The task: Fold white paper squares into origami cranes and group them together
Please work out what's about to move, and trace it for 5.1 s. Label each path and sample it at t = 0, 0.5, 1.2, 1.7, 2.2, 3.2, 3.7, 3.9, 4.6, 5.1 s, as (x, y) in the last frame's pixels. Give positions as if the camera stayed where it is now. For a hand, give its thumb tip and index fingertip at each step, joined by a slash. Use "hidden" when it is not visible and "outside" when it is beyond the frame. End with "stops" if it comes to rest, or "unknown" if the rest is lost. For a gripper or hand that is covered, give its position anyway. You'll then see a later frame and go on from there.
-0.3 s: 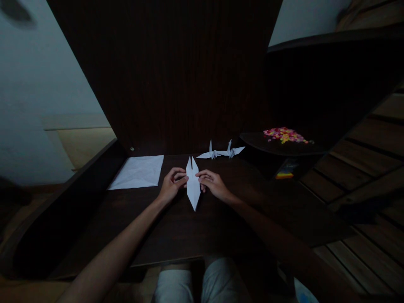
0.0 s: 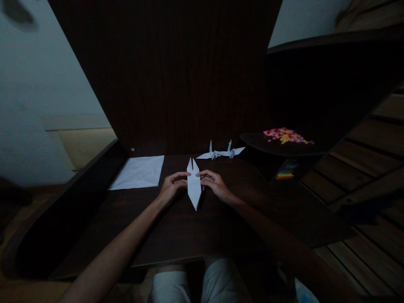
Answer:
partly folded white origami crane: (194, 183) (194, 184) (195, 187) (196, 189) (197, 191) (194, 189) (198, 188) (197, 188) (194, 185) (195, 183)
left hand: (188, 183)/(190, 175) (192, 184)/(191, 175) (194, 182)/(188, 172) (194, 181)/(194, 183) (197, 185)/(196, 185) (192, 180)/(189, 178) (188, 182)/(196, 178) (195, 184)/(198, 177) (192, 179)/(190, 168) (193, 180)/(192, 180)
right hand: (200, 182)/(198, 177) (199, 183)/(198, 179) (197, 181)/(200, 174) (197, 179)/(199, 181) (199, 176)/(200, 183) (196, 182)/(197, 176) (197, 181)/(193, 174) (196, 182)/(193, 174) (197, 181)/(195, 169) (197, 180)/(196, 170)

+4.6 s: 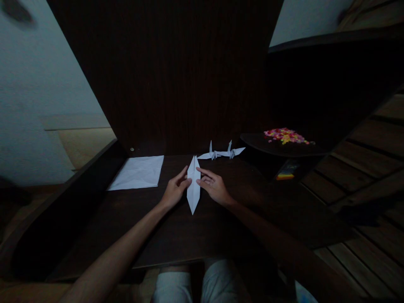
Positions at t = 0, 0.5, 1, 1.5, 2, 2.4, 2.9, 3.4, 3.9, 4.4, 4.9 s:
partly folded white origami crane: (194, 185) (195, 184) (195, 185) (195, 182) (192, 172) (192, 175) (195, 179) (195, 182) (200, 189) (195, 180) (194, 175)
left hand: (192, 180)/(190, 169) (193, 180)/(191, 180) (192, 181)/(190, 179) (193, 187)/(192, 174) (192, 181)/(190, 179) (192, 180)/(189, 168) (194, 183)/(194, 173) (197, 190)/(197, 177) (200, 200)/(200, 179) (196, 189)/(189, 174) (192, 181)/(188, 179)
right hand: (197, 182)/(195, 169) (197, 181)/(196, 170) (198, 181)/(196, 178) (199, 186)/(197, 178) (196, 182)/(197, 182) (196, 181)/(200, 175) (197, 179)/(200, 179) stops

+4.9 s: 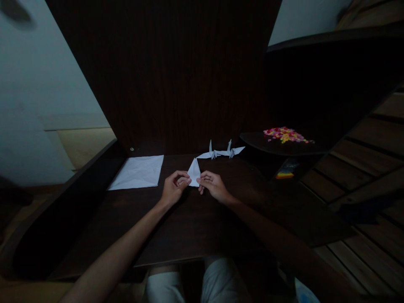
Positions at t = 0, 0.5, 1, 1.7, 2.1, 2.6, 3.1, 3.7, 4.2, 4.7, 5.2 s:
partly folded white origami crane: (194, 174) (195, 174) (196, 174) (194, 174) (193, 180) (190, 183) (192, 177) (194, 181) (194, 187) (195, 189) (195, 192)
left hand: (192, 181)/(188, 179) (196, 184)/(193, 175) (197, 186)/(194, 175) (192, 182)/(189, 169) (192, 180)/(189, 171) (191, 182)/(190, 176) (194, 182)/(192, 180) (196, 185)/(192, 173) (195, 184)/(195, 179) (196, 186)/(194, 179) (198, 193)/(195, 177)
right hand: (197, 180)/(200, 181) (197, 179)/(199, 180) (196, 181)/(198, 181) (195, 183)/(199, 182) (194, 191)/(193, 188) (197, 188)/(195, 187) (196, 183)/(201, 176) (197, 180)/(198, 177) (198, 178)/(200, 173) (197, 180)/(199, 181) (195, 183)/(197, 176)

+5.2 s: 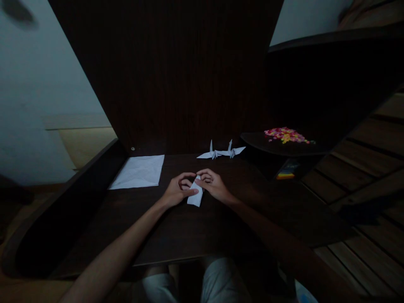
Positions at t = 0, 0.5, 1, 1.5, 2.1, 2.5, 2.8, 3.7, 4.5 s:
partly folded white origami crane: (196, 192) (194, 181) (193, 177) (193, 176) (191, 178) (193, 175) (194, 174) (195, 178) (192, 175)
left hand: (198, 192)/(195, 177) (195, 183)/(189, 171) (195, 183)/(190, 172) (195, 184)/(191, 173) (194, 181)/(192, 176) (194, 182)/(189, 169) (195, 182)/(191, 173) (193, 181)/(192, 179) (193, 180)/(188, 179)
right hand: (195, 183)/(197, 176) (196, 183)/(197, 175) (197, 181)/(199, 177) (197, 182)/(198, 177) (195, 184)/(196, 180) (198, 181)/(197, 171) (198, 179)/(197, 166) (198, 180)/(197, 180) (198, 181)/(198, 177)

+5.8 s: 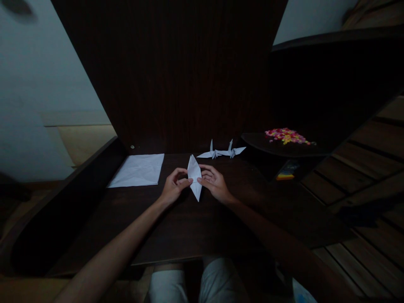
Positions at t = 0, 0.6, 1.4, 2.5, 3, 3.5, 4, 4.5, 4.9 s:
partly folded white origami crane: (195, 178) (194, 181) (194, 180) (193, 178) (192, 182) (192, 180) (193, 187) (193, 197) (192, 195)
left hand: (193, 181)/(188, 174) (188, 181)/(192, 181) (194, 182)/(186, 171) (193, 179)/(189, 173) (193, 180)/(191, 176) (194, 178)/(193, 180) (195, 187)/(194, 184) (195, 197)/(199, 193) (194, 195)/(198, 191)
right hand: (198, 181)/(199, 167) (200, 179)/(197, 181) (197, 179)/(203, 171) (197, 180)/(197, 181) (197, 183)/(198, 184) (198, 181)/(199, 182) (202, 182)/(200, 180) (201, 187)/(199, 188) (201, 183)/(201, 188)

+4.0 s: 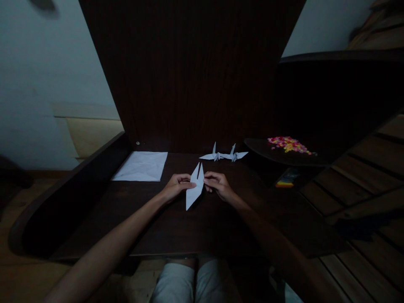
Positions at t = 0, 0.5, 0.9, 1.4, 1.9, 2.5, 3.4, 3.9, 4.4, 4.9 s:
partly folded white origami crane: (195, 186) (194, 196) (193, 194) (193, 192) (194, 191) (195, 191) (196, 176) (198, 175) (197, 176) (203, 174)
left hand: (197, 186)/(196, 183) (197, 196)/(200, 193) (195, 194)/(199, 191) (196, 193)/(199, 190) (198, 191)/(198, 188) (199, 191)/(197, 189) (195, 182)/(198, 173) (200, 190)/(201, 169) (199, 189)/(198, 166) (188, 176)/(175, 154)
right hand: (204, 182)/(202, 180) (202, 187)/(200, 188) (203, 183)/(202, 188) (203, 182)/(200, 181) (203, 186)/(201, 180) (203, 184)/(205, 178) (201, 178)/(203, 176) (204, 176)/(206, 173) (200, 182)/(205, 173) (209, 175)/(211, 166)

